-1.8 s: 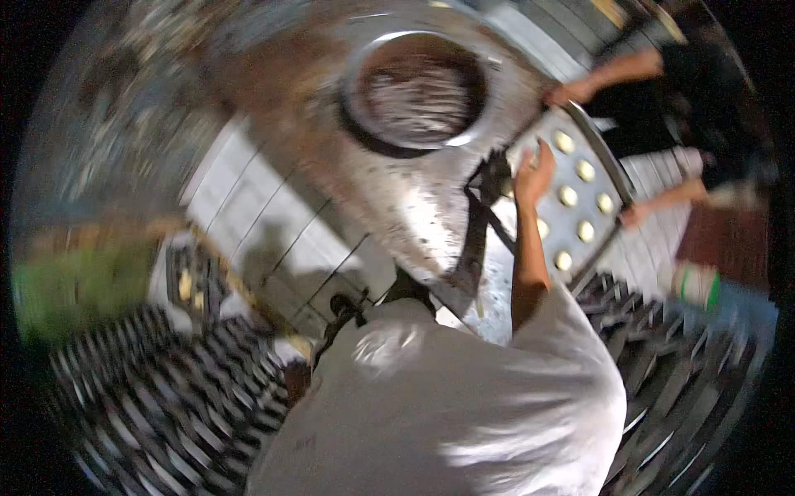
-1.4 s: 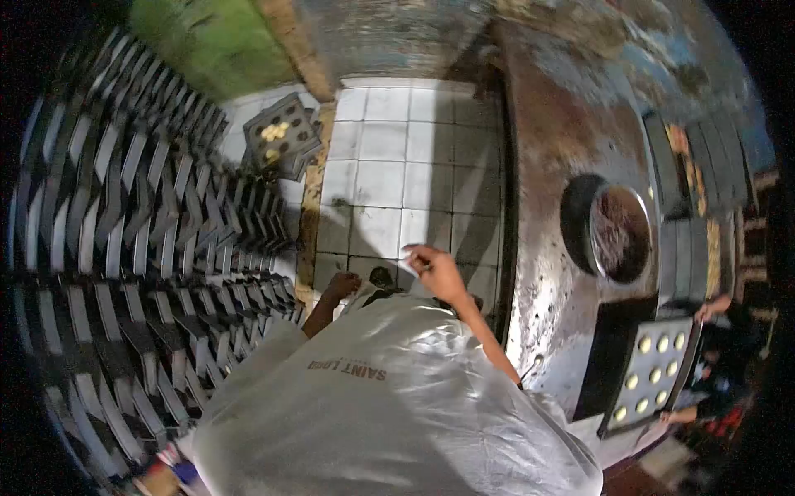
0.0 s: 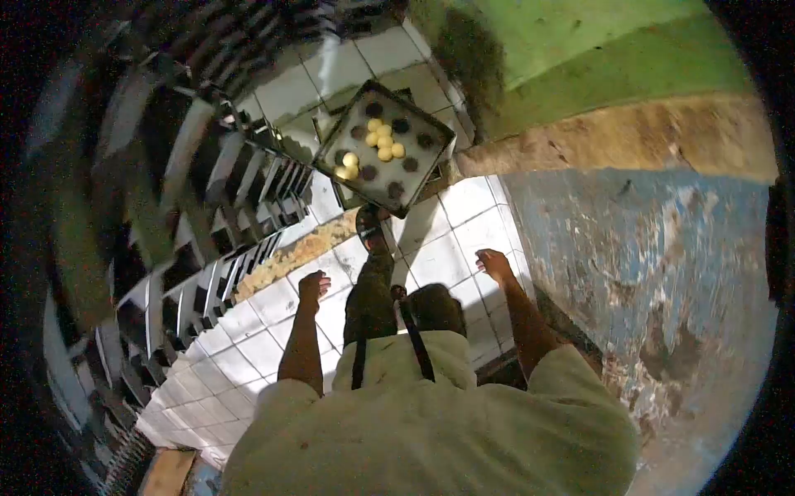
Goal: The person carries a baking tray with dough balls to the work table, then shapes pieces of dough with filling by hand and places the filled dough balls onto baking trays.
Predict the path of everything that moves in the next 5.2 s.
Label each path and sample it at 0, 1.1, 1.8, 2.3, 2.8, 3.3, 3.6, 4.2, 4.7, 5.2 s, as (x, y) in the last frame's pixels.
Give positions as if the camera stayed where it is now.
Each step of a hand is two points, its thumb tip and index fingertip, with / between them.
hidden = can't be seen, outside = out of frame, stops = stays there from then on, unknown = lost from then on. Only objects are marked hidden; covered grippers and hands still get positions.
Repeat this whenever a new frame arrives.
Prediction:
stack of metal baking trays: (383, 149) (375, 153) (362, 157) (377, 305) (326, 487) outside outside outside stops
pale yellow dough ball: (397, 150) (394, 145) hidden hidden hidden outside outside outside outside outside
pale yellow dough ball: (385, 154) (382, 150) hidden hidden hidden outside outside outside stops
pale yellow dough ball: (385, 141) (382, 138) (390, 136) (340, 317) (311, 468) outside outside outside stops
pale yellow dough ball: (352, 171) (346, 177) (358, 223) (346, 352) (343, 458) outside outside outside outside outside
left hand: (319, 268)/(323, 270) (316, 173)/(318, 173) (316, 227)/(320, 229) (359, 307)/(363, 303) (364, 461)/(363, 452) outside outside outside outside outside
right hand: (477, 250)/(474, 250) (445, 151)/(441, 154) (428, 170)/(423, 176) (345, 218)/(344, 225) (294, 482)/(294, 473) outside outside outside outside outside

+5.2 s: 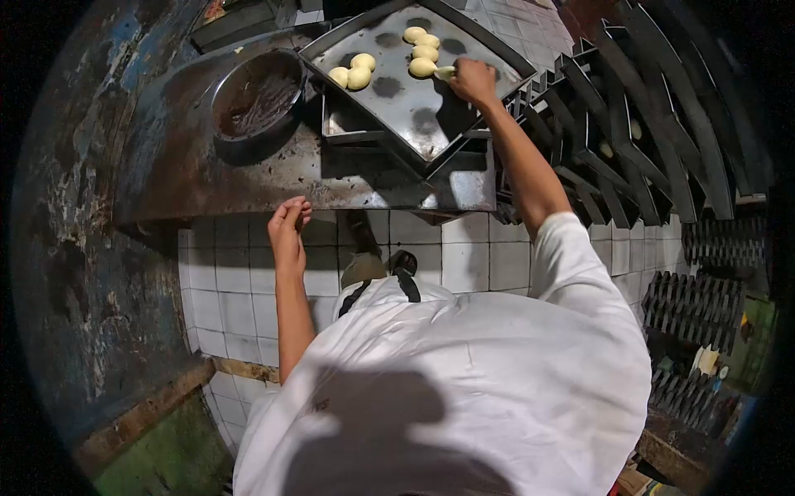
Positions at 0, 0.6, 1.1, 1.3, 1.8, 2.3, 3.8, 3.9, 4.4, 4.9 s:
pale yellow dough ball: (446, 73) (391, 210) (296, 214) (259, 194) (204, 166) (192, 178) (273, 157) (263, 153) (206, 127) (200, 125)
small metal spoon: hidden hidden hidden hidden hidden (266, 109) (370, 187) stops
left hand: (296, 201)/(303, 199) (388, 206)/(384, 201) (284, 197)/(291, 196) (244, 178)/(254, 178) (192, 160)/(200, 159) (176, 174)/(185, 172) (263, 173)/(267, 149) (250, 171)/(252, 141) (173, 123)/(180, 111) (170, 114)/(177, 107)
right hand: (455, 75)/(458, 69) (404, 193)/(401, 200) (402, 195)/(418, 179) (405, 186)/(415, 184) (246, 114)/(246, 108) (246, 118)/(249, 120) (274, 174)/(263, 126) (266, 167)/(253, 121) (192, 135)/(192, 117) (168, 137)/(167, 119)

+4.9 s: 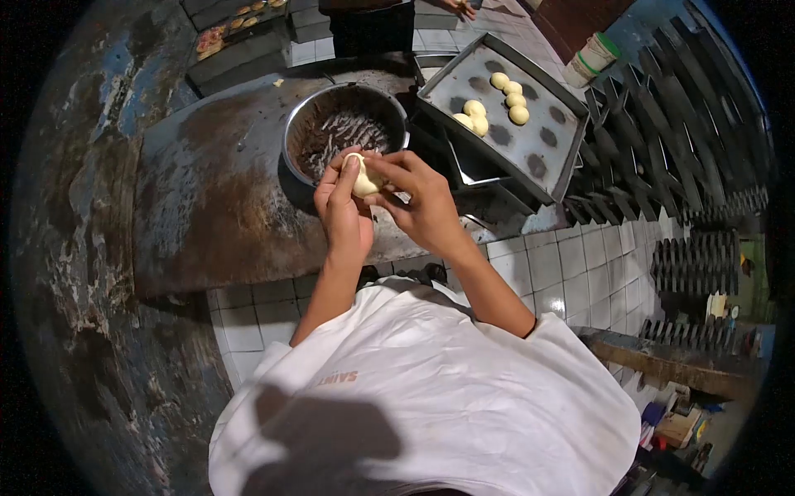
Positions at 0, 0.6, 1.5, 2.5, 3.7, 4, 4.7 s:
pale yellow dough ball: (361, 175) (361, 186) (462, 183) hidden (506, 135) stops
pale yellow dough ball: (518, 115) (518, 115) (518, 115) (518, 115) (414, 231) (355, 246) (309, 241)
small metal spoon: (475, 222) (475, 222) (475, 222) (475, 222) (461, 221) (431, 200) (332, 161)
left hand: (351, 160)/(355, 150) (336, 180)/(348, 169) (472, 149)/(488, 157) (412, 229)/(412, 223) (411, 199)/(424, 195) (332, 211)/(339, 212) (267, 222)/(275, 217)
right hand: (374, 195)/(370, 168) (364, 199)/(358, 173) (486, 171)/(488, 151) (499, 126)/(496, 106) (477, 220)/(477, 209) (432, 198)/(428, 184) (323, 156)/(332, 158)

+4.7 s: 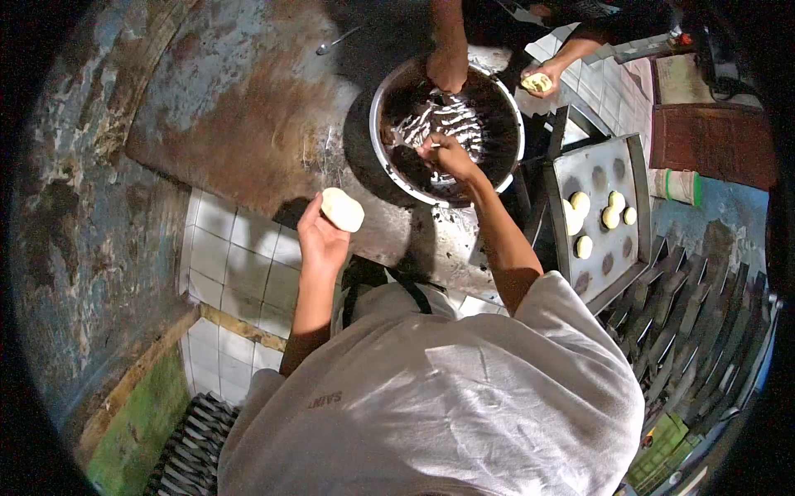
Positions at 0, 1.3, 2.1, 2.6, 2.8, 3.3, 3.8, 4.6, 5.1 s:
pale yellow dough ball: (342, 210) (503, 275) (467, 293) (451, 296) (456, 281) (477, 291) (532, 307) (569, 293) (586, 286)
small metal spoon: (420, 146) hidden hidden hidden hidden hidden hidden hidden (552, 341)
left hand: (315, 194)/(327, 190) (524, 323)/(530, 297) (492, 391)/(521, 380) (471, 382)/(493, 379) (458, 345)/(474, 328) (495, 343)/(506, 338) (574, 342)/(575, 340) (506, 308)/(511, 301) (495, 317)/(499, 311)
right hand: (419, 146)/(427, 155) (529, 331)/(559, 306) (497, 371)/(506, 354) (479, 376)/(496, 363) (470, 370)/(489, 357) (500, 358)/(510, 351) (564, 349)/(574, 330) (595, 256)/(608, 248) (612, 227)/(619, 216)

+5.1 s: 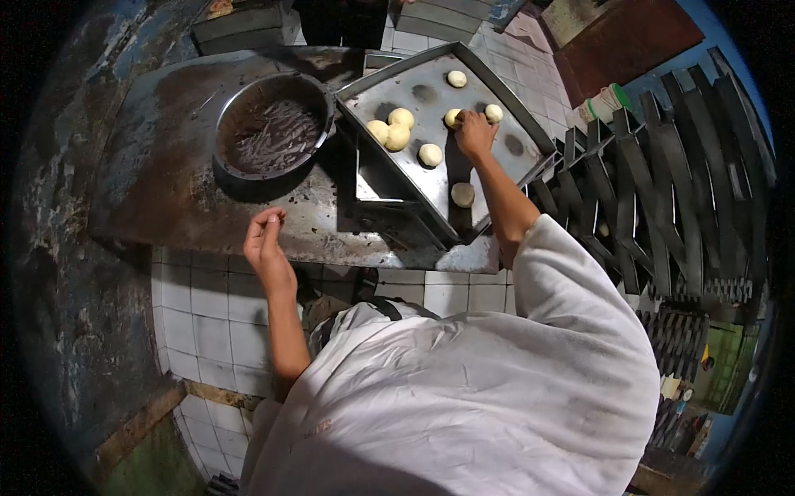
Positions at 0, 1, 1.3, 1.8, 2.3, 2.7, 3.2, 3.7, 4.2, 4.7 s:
pale yellow dough ball: (455, 119) (324, 237) (254, 222) (182, 206) (189, 180) (268, 178) (349, 216) (340, 221) (244, 218) (206, 215)
small metal spoon: (393, 242) (375, 237) (336, 212) (284, 168) (239, 128) (301, 198) hidden hidden hidden hidden
left hand: (272, 217)/(277, 211) (302, 219)/(316, 218) (234, 201)/(247, 205) (169, 205)/(178, 201) (175, 178)/(185, 174) (241, 166)/(261, 159) (305, 183)/(347, 188) (343, 244)/(335, 215) (225, 208)/(245, 190) (197, 195)/(213, 189)
right hand: (460, 124)/(463, 111) (384, 238)/(390, 234) (350, 229)/(351, 216) (254, 140)/(251, 134) (237, 135)/(241, 136) (304, 211)/(312, 210) (371, 218)/(367, 212) (349, 223)/(346, 203) (268, 217)/(270, 193) (229, 218)/(220, 199)

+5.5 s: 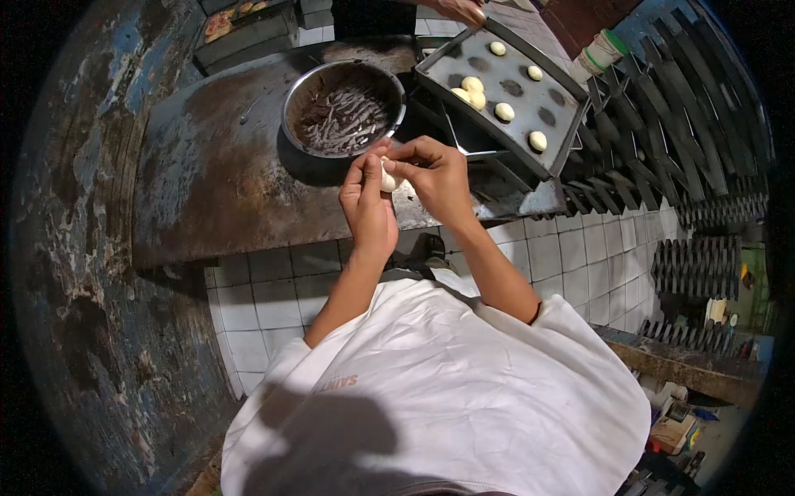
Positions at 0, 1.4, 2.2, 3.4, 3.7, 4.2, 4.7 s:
pale yellow dough ball: (389, 176) hidden (546, 115) stops
pale yellow dough ball: (476, 100) (476, 100) (510, 97) (346, 196) (292, 199) (269, 211) (355, 141)
small metal spoon: hidden (517, 163) (517, 163) (426, 168) (382, 143) (322, 114) (373, 146)
left hand: (369, 156)/(385, 150) (399, 167)/(402, 165) (480, 114)/(476, 111) (314, 188)/(330, 183) (266, 198)/(275, 192) (246, 211)/(253, 204) (333, 131)/(343, 123)
right hand: (391, 168)/(390, 153) (535, 92)/(546, 86) (521, 87)/(514, 95) (449, 176)/(446, 165) (340, 121)/(336, 114) (320, 124)/(326, 128) (385, 154)/(392, 153)

